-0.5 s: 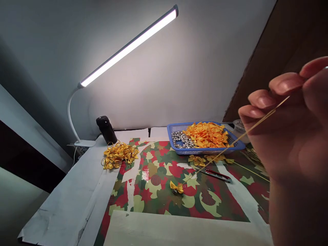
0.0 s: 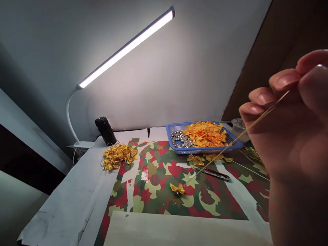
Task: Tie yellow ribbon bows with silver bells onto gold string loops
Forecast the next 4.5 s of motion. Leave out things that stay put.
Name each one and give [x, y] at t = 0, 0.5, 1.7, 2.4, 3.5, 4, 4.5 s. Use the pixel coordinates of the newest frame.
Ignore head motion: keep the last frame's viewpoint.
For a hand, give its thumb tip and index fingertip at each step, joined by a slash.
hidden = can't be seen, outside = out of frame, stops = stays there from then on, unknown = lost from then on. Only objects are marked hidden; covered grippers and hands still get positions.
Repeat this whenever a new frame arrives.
yellow ribbon bow: [177, 189] [177, 189] [180, 184] [178, 185] [177, 181] stops
needle with yellow thread: hidden hidden [196, 165] [181, 188] stops

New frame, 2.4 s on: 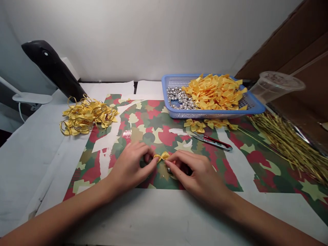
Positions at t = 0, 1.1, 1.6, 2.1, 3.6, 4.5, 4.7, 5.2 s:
yellow ribbon bow: [162, 157] [162, 153] [161, 153] [161, 152] [161, 153] [167, 162] stops
small silver bell: [170, 170] [170, 170] [170, 170] [170, 170] [157, 168] [159, 170] [160, 171] [166, 170]
needle with yellow thread: [166, 161] [165, 161] [165, 161] [164, 160] [160, 160] [164, 158] [166, 157] [184, 137]
left hand: [156, 157]/[151, 164] [158, 159]/[156, 165] [158, 160]/[157, 166] [158, 159]/[156, 164] [153, 151]/[153, 157] [156, 158]/[160, 163] stops
right hand: [170, 162]/[168, 169] [168, 160]/[171, 171] [169, 161]/[171, 172] [168, 160]/[171, 171] [162, 164]/[164, 168] [165, 155]/[166, 160] [166, 152]/[168, 157] [195, 126]/[193, 129]

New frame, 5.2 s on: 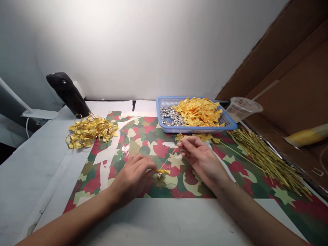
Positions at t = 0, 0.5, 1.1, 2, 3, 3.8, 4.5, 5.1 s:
yellow ribbon bow: [162, 172] [161, 170] [162, 173] [166, 192] [153, 165] [156, 168] [155, 190] [149, 189]
small silver bell: [160, 176] [161, 179] [158, 175] [162, 194] [151, 169] [154, 172] hidden hidden
needle with yellow thread: [175, 150] [212, 132] [228, 133] [226, 143] [169, 157] [157, 173] [185, 165] [185, 165]
gold string loop: hidden hidden hidden hidden hidden hidden [244, 158] [237, 145]
left hand: [152, 168]/[157, 173] [155, 166]/[157, 170] [153, 168]/[156, 173] [160, 189]/[163, 193] [149, 167]/[152, 167] [149, 169]/[154, 170] [150, 176]/[154, 187] [138, 156]/[143, 164]
right hand: [183, 141]/[183, 143] [242, 113]/[246, 118] [268, 116]/[275, 117] [268, 115]/[275, 120] [172, 151]/[173, 154] [154, 173]/[157, 174] [186, 178]/[183, 166] [238, 149]/[236, 153]

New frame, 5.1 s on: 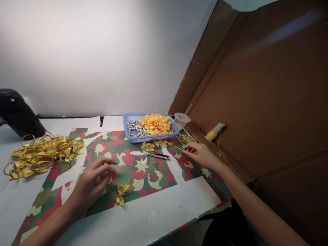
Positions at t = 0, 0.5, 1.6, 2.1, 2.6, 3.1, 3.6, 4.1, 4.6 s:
gold string loop: [180, 148] [184, 144] [120, 181] [110, 178] [120, 183] [118, 185] stops
left hand: [108, 171]/[113, 179] [109, 174]/[115, 182] [122, 181]/[126, 195] [117, 169]/[116, 165] [124, 179]/[125, 185] [123, 186]/[127, 187] [124, 186]/[127, 189] [124, 186]/[128, 189] [123, 182]/[125, 191]
right hand: [183, 151]/[183, 154] [184, 152]/[186, 154] [134, 170]/[131, 172] [126, 195]/[119, 195] [125, 177]/[128, 176] [123, 180]/[125, 179] [122, 178]/[125, 180] [122, 178]/[126, 179] [121, 179]/[124, 181]

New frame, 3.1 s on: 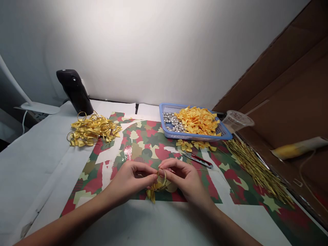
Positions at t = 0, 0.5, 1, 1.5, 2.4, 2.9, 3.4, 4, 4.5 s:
yellow ribbon bow: [153, 191] [153, 191] [153, 191] [153, 191] [153, 191] [154, 191] [156, 175] [156, 170] [158, 179]
needle with yellow thread: hidden hidden hidden hidden hidden [170, 178] [163, 177] [162, 179] [162, 175]
gold string loop: [160, 179] [161, 179] [162, 179] [160, 178] [159, 179] [176, 179] [162, 188] [163, 185] [161, 184]
left hand: [159, 178]/[162, 179] [160, 177]/[161, 181] [160, 177]/[162, 181] [160, 174]/[159, 182] [159, 177]/[159, 184] [151, 190]/[150, 185] [156, 179]/[151, 183] [156, 172]/[155, 170] [162, 179]/[160, 179]
right hand: [160, 171]/[161, 171] [159, 169]/[160, 170] [159, 169]/[161, 170] [158, 170]/[159, 172] [160, 171]/[161, 175] [170, 171]/[171, 176] [164, 178]/[165, 183] [164, 176]/[164, 180] [162, 174]/[161, 177]

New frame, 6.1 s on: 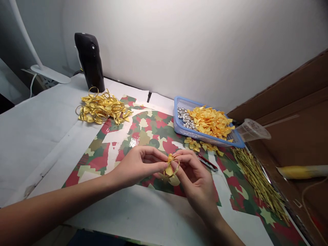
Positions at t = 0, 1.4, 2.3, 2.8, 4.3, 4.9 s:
yellow ribbon bow: [170, 165] [160, 148] [161, 146] [161, 151] [162, 147] [166, 152]
needle with yellow thread: [174, 159] [189, 178] [199, 177] [168, 158] [185, 172] [232, 175]
gold string loop: [172, 169] [162, 157] [163, 157] [162, 163] [161, 157] [162, 157]
left hand: [172, 165]/[171, 164] [157, 152]/[158, 154] [158, 151]/[158, 153] [159, 156]/[160, 157] [162, 152]/[159, 151] [165, 154]/[161, 151]
right hand: [175, 162]/[173, 165] [196, 181]/[193, 166] [214, 176]/[214, 179] [171, 159]/[171, 161] [190, 174]/[190, 180] [259, 186]/[261, 191]

